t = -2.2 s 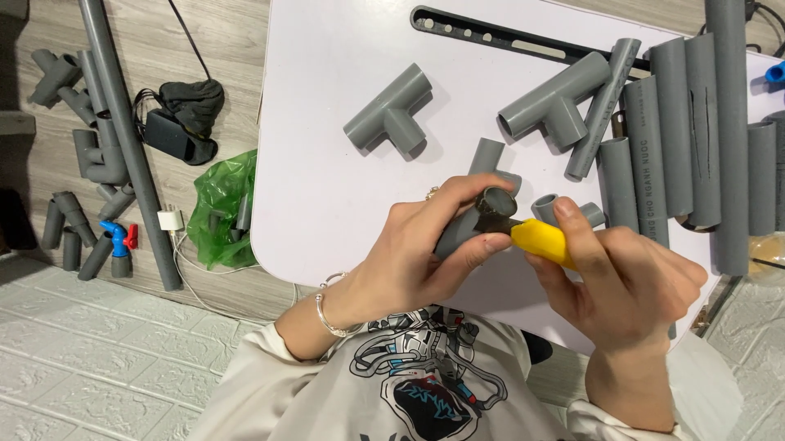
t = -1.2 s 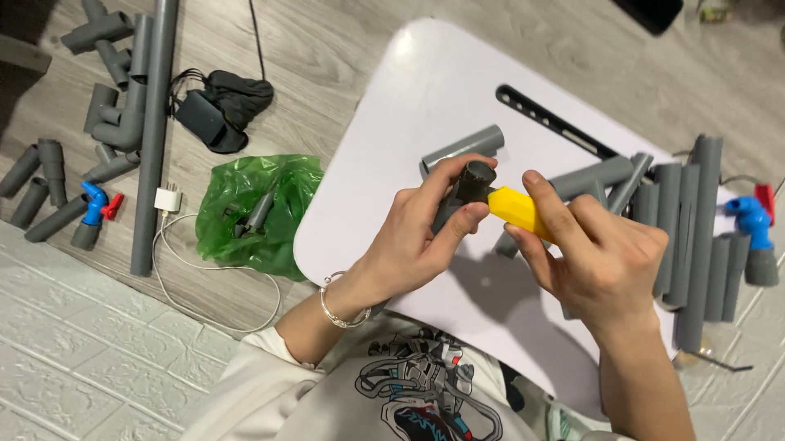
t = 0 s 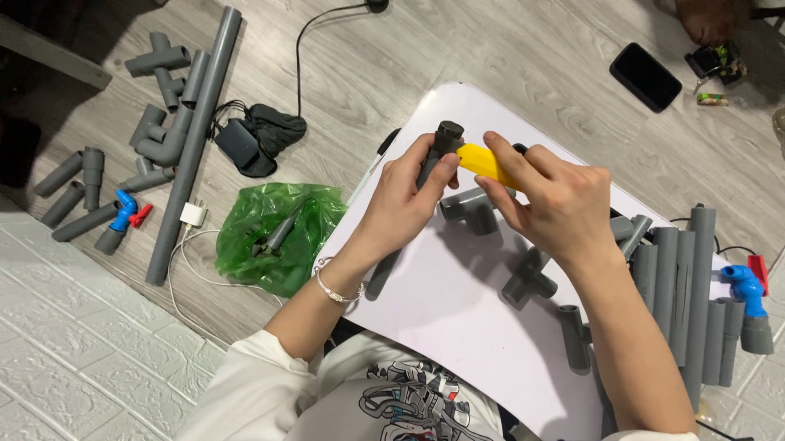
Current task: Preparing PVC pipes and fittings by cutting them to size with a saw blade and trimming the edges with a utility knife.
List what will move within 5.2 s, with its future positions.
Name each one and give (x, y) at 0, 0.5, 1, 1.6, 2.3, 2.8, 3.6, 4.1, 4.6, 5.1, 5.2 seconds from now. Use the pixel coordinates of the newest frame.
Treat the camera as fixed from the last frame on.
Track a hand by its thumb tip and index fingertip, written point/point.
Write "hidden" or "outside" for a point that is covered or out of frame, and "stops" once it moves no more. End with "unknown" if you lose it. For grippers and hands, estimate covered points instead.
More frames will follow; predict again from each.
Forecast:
gray PVC pipe with darkened end: (411, 213) (402, 194) (451, 157) (463, 154) (459, 152) (463, 154) (462, 154) (460, 154) (465, 153) (469, 157) (470, 158)
yellow utility knife: (492, 167) (474, 132) (535, 104) (530, 103) (532, 103) (528, 111) (528, 113) (529, 115) (558, 108) (549, 119) (549, 118)
left hand: (453, 157)/(456, 166) (437, 124)/(435, 147) (507, 89)/(499, 91) (507, 87)/(500, 93) (512, 80)/(485, 104) (508, 90)/(490, 106) (506, 95)/(492, 107) (507, 95)/(483, 116) (522, 96)/(502, 103) (521, 103)/(508, 85) (520, 102)/(511, 86)
right hand: (480, 173)/(491, 138) (469, 142)/(473, 110) (527, 114)/(533, 84) (521, 109)/(531, 80) (520, 106)/(533, 83) (516, 113)/(532, 88) (518, 116)/(534, 89) (517, 118)/(534, 92) (547, 110)/(555, 85) (536, 120)/(545, 94) (536, 121)/(547, 94)

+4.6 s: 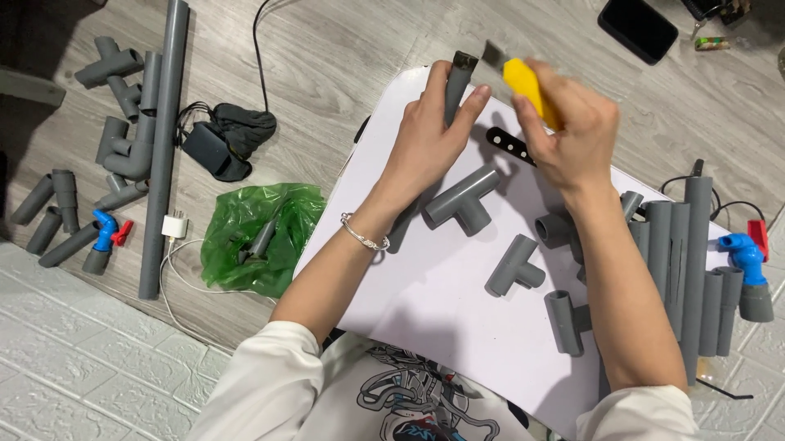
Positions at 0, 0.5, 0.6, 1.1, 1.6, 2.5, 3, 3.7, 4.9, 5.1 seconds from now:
yellow utility knife: (530, 91) (521, 104) (521, 103) (521, 104) (517, 103) (513, 104) (511, 103) (535, 97) (518, 106) (517, 104)
left hand: (484, 89)/(465, 93) (485, 94)/(473, 69) (484, 93)/(476, 70) (486, 96)/(478, 75) (482, 93)/(478, 90) (478, 97)/(476, 63) (477, 96)/(470, 88) (482, 93)/(482, 97) (486, 100)/(485, 77) (486, 99)/(481, 86)
right hand: (518, 95)/(525, 64) (506, 107)/(515, 76) (506, 108)/(518, 76) (510, 108)/(516, 82) (504, 104)/(515, 79) (500, 108)/(511, 80) (499, 108)/(517, 75) (521, 100)/(528, 73) (504, 110)/(515, 83) (501, 108)/(518, 78)

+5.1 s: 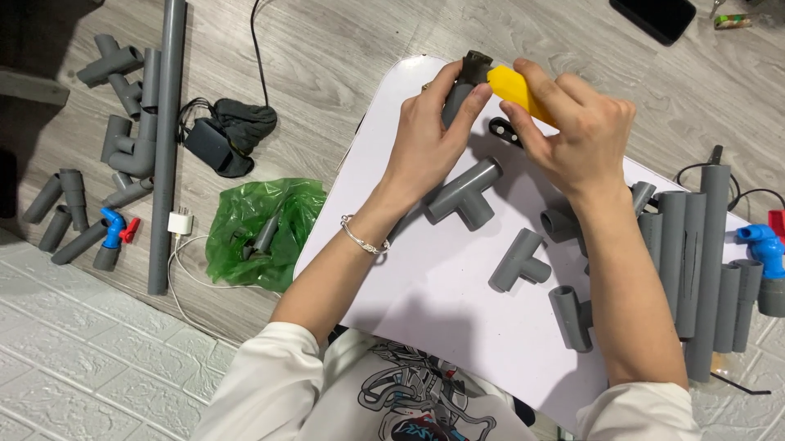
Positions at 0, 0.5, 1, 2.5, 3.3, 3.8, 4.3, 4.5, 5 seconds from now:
left hand: (484, 89)/(480, 76) (482, 86)/(476, 68) (479, 85)/(465, 66) (482, 80)/(475, 92) (478, 85)/(472, 55) (479, 85)/(465, 57) (481, 79)/(483, 74) (479, 85)/(466, 42) (481, 81)/(481, 76)

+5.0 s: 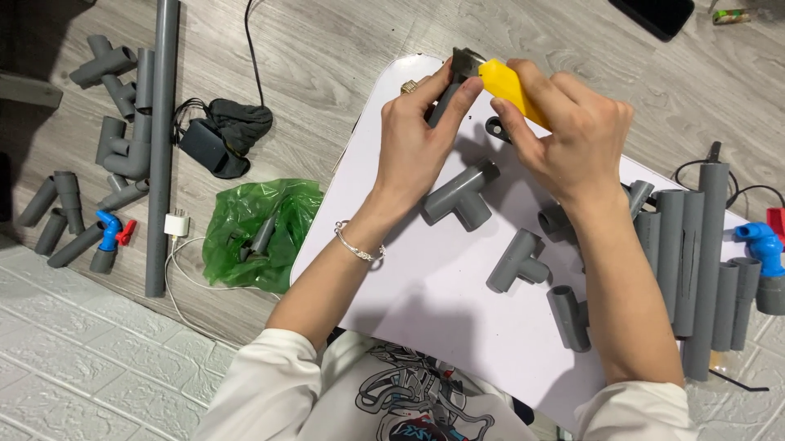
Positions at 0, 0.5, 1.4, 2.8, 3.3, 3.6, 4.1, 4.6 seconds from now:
left hand: (476, 82)/(477, 76) (478, 89)/(465, 60) (479, 83)/(477, 91) (481, 91)/(478, 69) (481, 86)/(477, 91) (479, 92)/(464, 59) (484, 90)/(481, 79) (484, 86)/(461, 113)

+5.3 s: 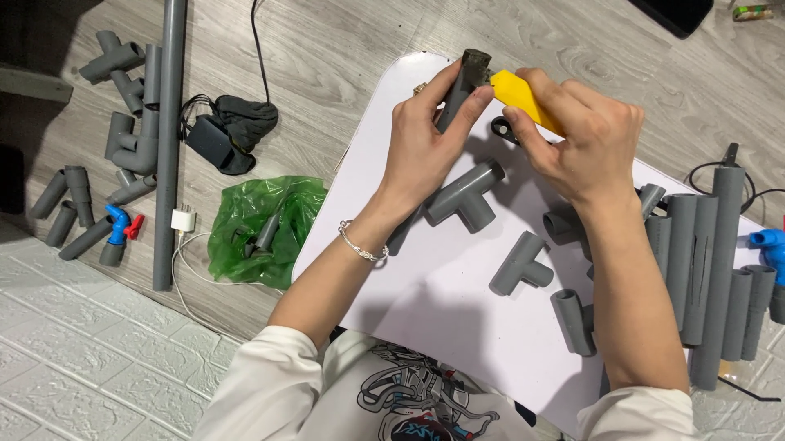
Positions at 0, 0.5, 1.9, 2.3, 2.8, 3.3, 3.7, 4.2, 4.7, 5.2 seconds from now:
left hand: (488, 90)/(487, 75) (483, 86)/(485, 82) (487, 91)/(480, 104) (488, 89)/(475, 100) (488, 95)/(475, 68) (488, 90)/(474, 105) (485, 92)/(484, 89) (473, 88)/(478, 89) (485, 99)/(478, 70) (488, 97)/(484, 77)

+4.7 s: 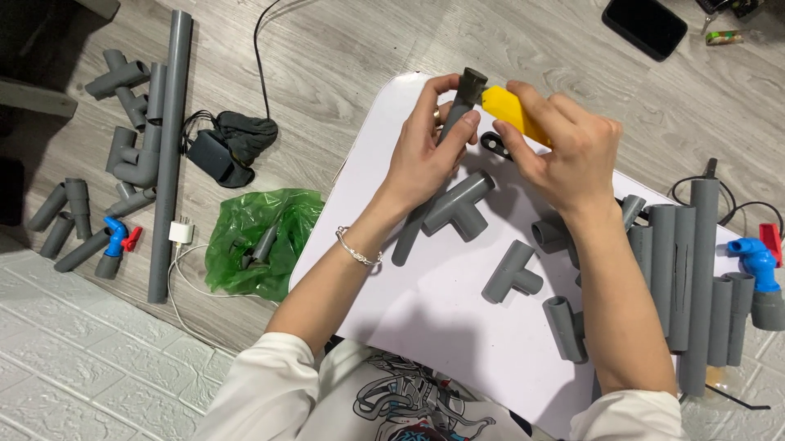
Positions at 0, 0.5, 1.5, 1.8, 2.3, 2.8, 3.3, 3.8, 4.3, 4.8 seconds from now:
left hand: (474, 114)/(467, 88) (476, 112)/(473, 94) (486, 116)/(481, 100) (482, 115)/(478, 100) (480, 112)/(455, 129) (491, 119)/(474, 127) (488, 118)/(463, 136) (490, 119)/(473, 120) (488, 119)/(471, 120) (485, 117)/(458, 133)

